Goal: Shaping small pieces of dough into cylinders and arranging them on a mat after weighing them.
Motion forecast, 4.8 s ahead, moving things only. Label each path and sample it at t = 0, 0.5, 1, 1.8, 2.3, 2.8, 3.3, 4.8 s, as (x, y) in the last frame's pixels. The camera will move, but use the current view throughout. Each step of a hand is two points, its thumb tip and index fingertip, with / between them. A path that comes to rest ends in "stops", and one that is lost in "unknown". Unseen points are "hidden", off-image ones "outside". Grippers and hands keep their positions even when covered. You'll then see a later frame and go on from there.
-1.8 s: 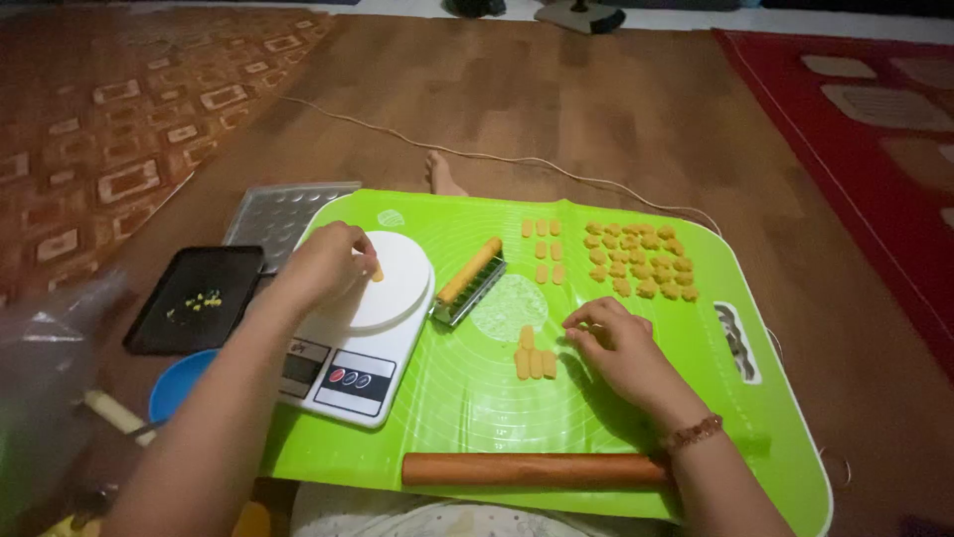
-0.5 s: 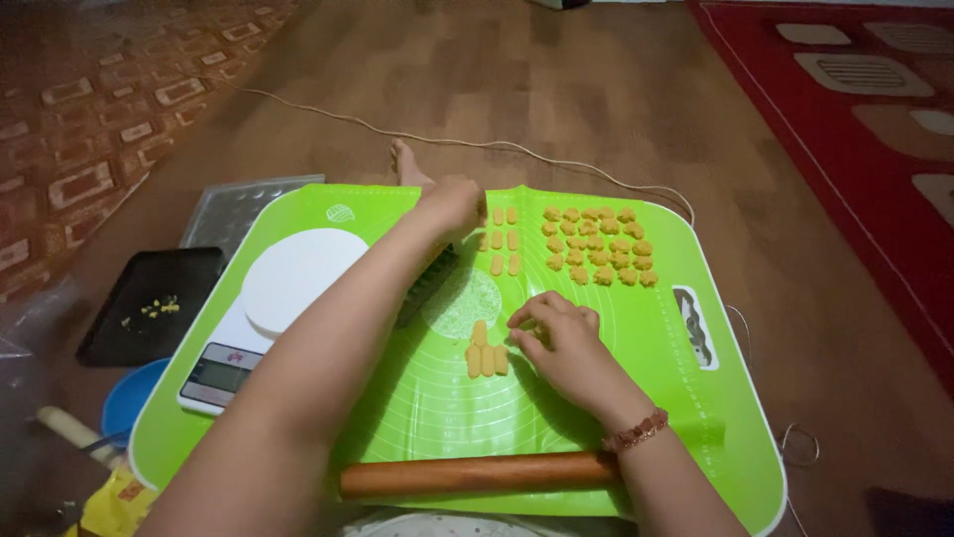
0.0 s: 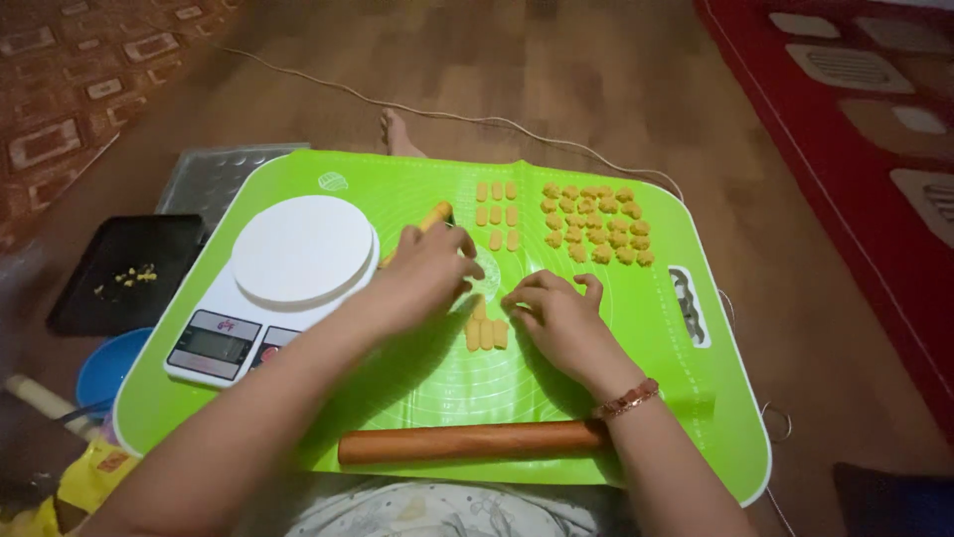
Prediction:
small yellow dough piece: (479, 309) (479, 309) (479, 309) (479, 309) (479, 309) (476, 313) (475, 302) (450, 307)
left hand: (466, 287)/(475, 283) (466, 307)/(466, 301) (475, 299)/(469, 294) (479, 301)/(487, 299) (476, 302)/(476, 296) (471, 307)/(475, 318) (467, 307)/(470, 310) (445, 318)/(453, 317)
right hand: (516, 315)/(506, 309) (516, 315)/(505, 311) (513, 315)/(505, 312) (511, 315)/(505, 312) (522, 316)/(511, 307) (528, 314)/(514, 299) (526, 313)/(513, 298) (503, 334)/(509, 332)

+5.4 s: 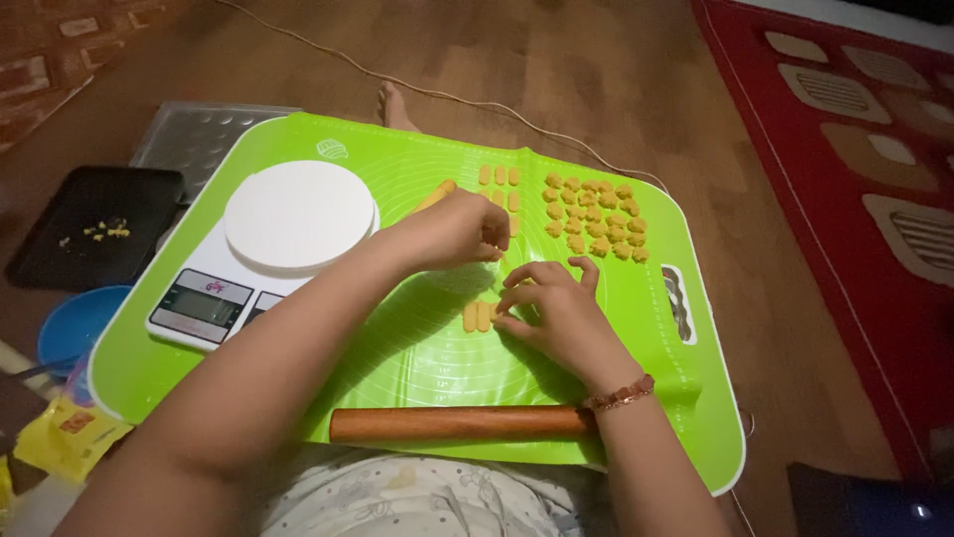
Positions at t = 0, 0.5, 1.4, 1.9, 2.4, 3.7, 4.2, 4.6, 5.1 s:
small yellow dough piece: (493, 248) (473, 250) hidden hidden hidden hidden hidden hidden hidden
small yellow dough piece: (483, 316) (483, 316) (483, 316) (483, 316) (479, 315) (486, 290) stops
left hand: (497, 255)/(499, 249) (474, 257)/(475, 248) (501, 271)/(505, 269) (435, 276)/(461, 273) (446, 275)/(460, 276) (478, 304)/(481, 295) stops
right hand: (496, 324)/(502, 316) (491, 321)/(499, 318) (554, 280)/(550, 263) (492, 313)/(477, 300) (481, 315)/(480, 307) (487, 297)/(485, 275) (487, 296)/(487, 278) (489, 301)/(494, 295) (494, 289)/(501, 271)

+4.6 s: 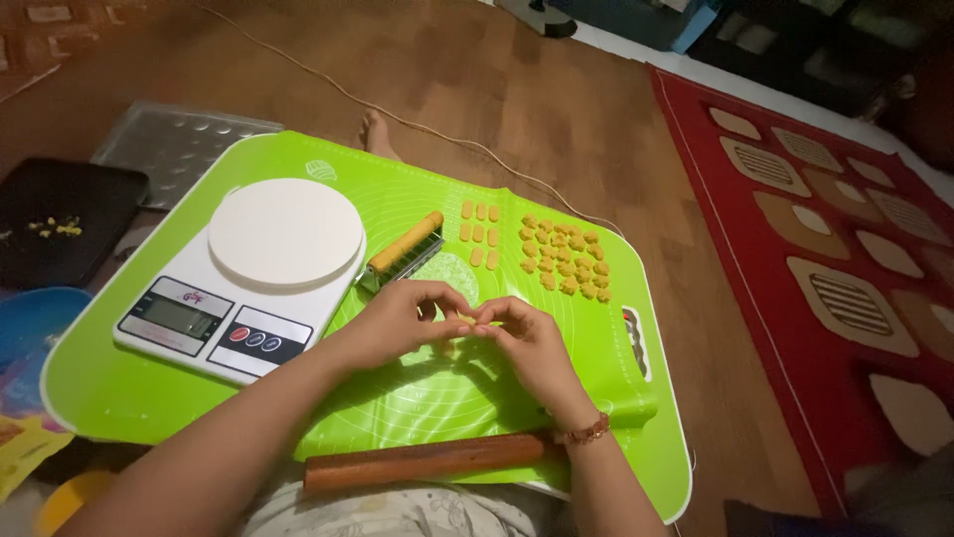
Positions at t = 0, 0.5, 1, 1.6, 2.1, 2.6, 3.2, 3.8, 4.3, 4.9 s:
small yellow dough piece: (468, 321) (473, 319) (471, 324) (460, 322) (460, 324) (458, 323) (465, 319) (306, 226) (296, 232) (296, 232)
left hand: (467, 333)/(471, 316) (468, 330)/(471, 321) (467, 333)/(470, 324) (463, 328)/(465, 322) (464, 327)/(467, 322) (464, 329)/(465, 323) (464, 326)/(468, 314) (308, 224)/(308, 228) outside/(15, 107) (153, 182)/(167, 177)
right hand: (473, 329)/(479, 324) (479, 318)/(487, 302) (479, 320)/(478, 308) (470, 328)/(470, 328) (508, 309)/(508, 308) (472, 327)/(475, 325) (510, 317)/(511, 309) (526, 316)/(517, 312) (540, 304)/(535, 305) (544, 310)/(535, 307)

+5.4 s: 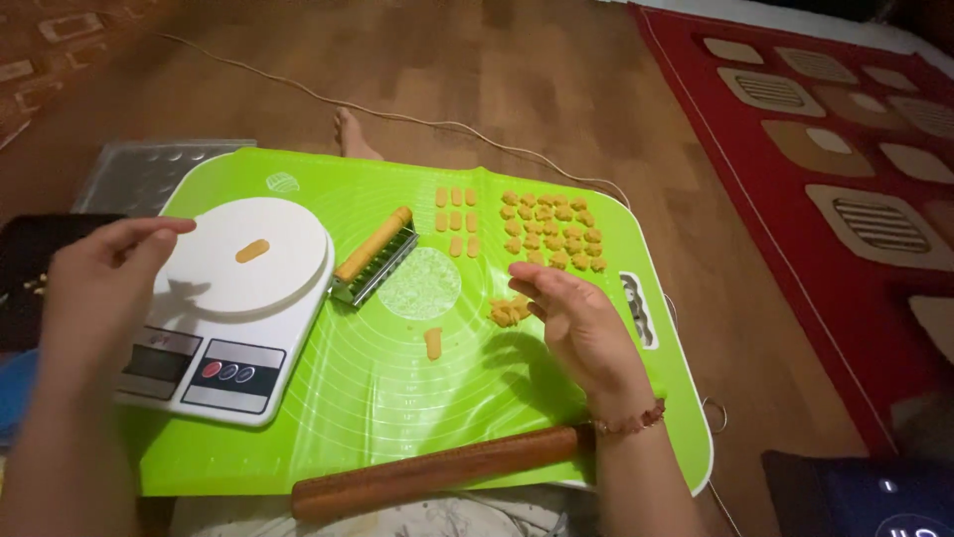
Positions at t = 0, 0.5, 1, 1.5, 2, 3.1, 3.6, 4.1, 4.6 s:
dough cutter with wooden handle: (376, 254) (376, 254) (376, 254) (376, 254) (376, 254) (384, 179) (375, 198) stops
small yellow dough piece: (252, 251) (264, 242) hidden hidden hidden (436, 242) stops
left hand: (165, 236)/(188, 225) (243, 231)/(246, 225) (275, 239)/(267, 234) (451, 200)/(473, 215) (424, 224)/(428, 228) (372, 189)/(375, 173) (375, 246)/(384, 222) (479, 317)/(477, 316) (476, 322)/(476, 320)
right hand: (541, 279)/(518, 270) (632, 265)/(699, 229) (641, 254)/(647, 248) (614, 250)/(614, 250) (573, 258)/(574, 253) (522, 305)/(502, 287) (487, 327)/(479, 303) (492, 319)/(482, 310) (496, 313)/(484, 308)

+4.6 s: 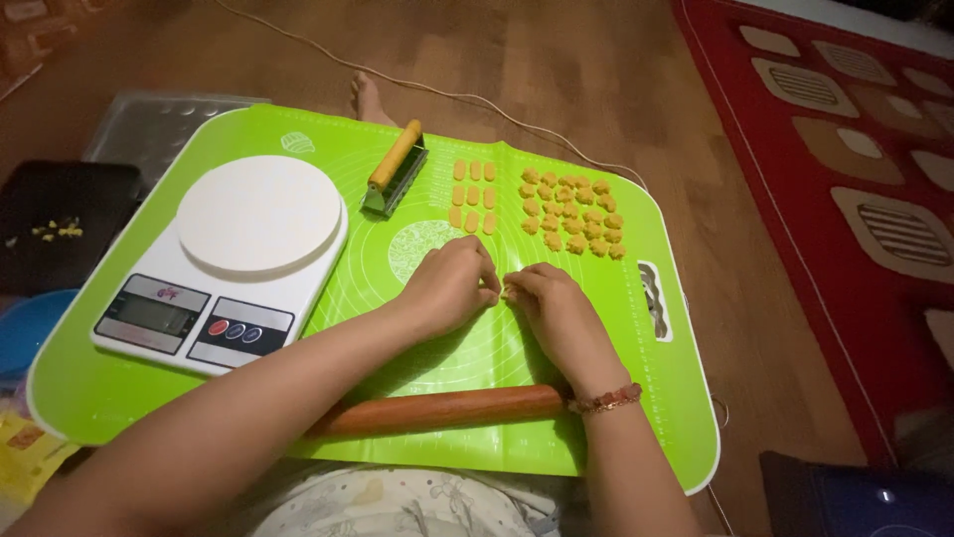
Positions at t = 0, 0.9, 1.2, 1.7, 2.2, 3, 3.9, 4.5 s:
small yellow dough piece: (443, 319) (443, 319) (443, 319) (443, 319) (443, 319) (437, 314) (406, 300) (400, 305)
left hand: (491, 301)/(491, 300) (431, 299)/(433, 290) (121, 501)/(146, 478) (194, 463)/(243, 379) (221, 490)/(222, 456) (234, 466)/(278, 415) (394, 312)/(398, 291) (395, 315)/(392, 295)
right hand: (512, 293)/(500, 288) (513, 295)/(502, 287) (505, 291)/(501, 288) (455, 310)/(442, 304) (453, 311)/(436, 311) (439, 307)/(441, 293) (427, 300)/(424, 282) (462, 300)/(463, 284)

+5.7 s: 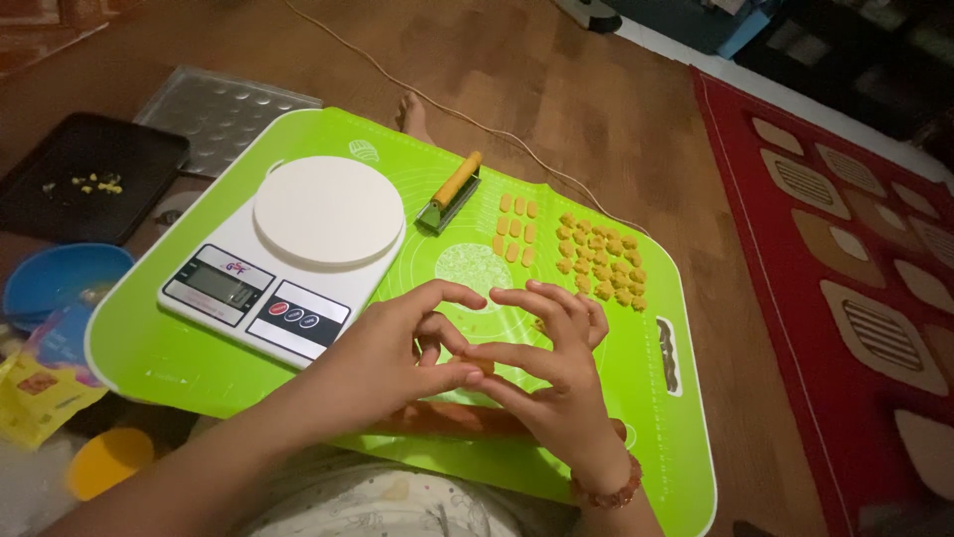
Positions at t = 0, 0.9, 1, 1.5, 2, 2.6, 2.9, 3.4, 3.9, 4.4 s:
small yellow dough piece: (474, 367) (475, 365) (477, 362) (486, 355) (470, 332) (487, 318) (474, 338) (354, 199) (328, 197) (300, 195)
left hand: (479, 380)/(485, 314) (481, 332)/(487, 300) (473, 323)/(485, 307) (480, 355)/(483, 317) (448, 311)/(479, 315) (416, 304)/(481, 302) (446, 327)/(481, 318) (359, 204)/(354, 191) (334, 181)/(327, 159) (238, 114)/(247, 120)
right hand: (467, 371)/(464, 352) (451, 373)/(454, 354) (453, 374)/(456, 353) (454, 365)/(451, 347) (455, 348)/(468, 315) (495, 331)/(518, 287) (488, 330)/(487, 313) (533, 345)/(526, 328) (543, 344)/(534, 333) (543, 346)/(535, 339)

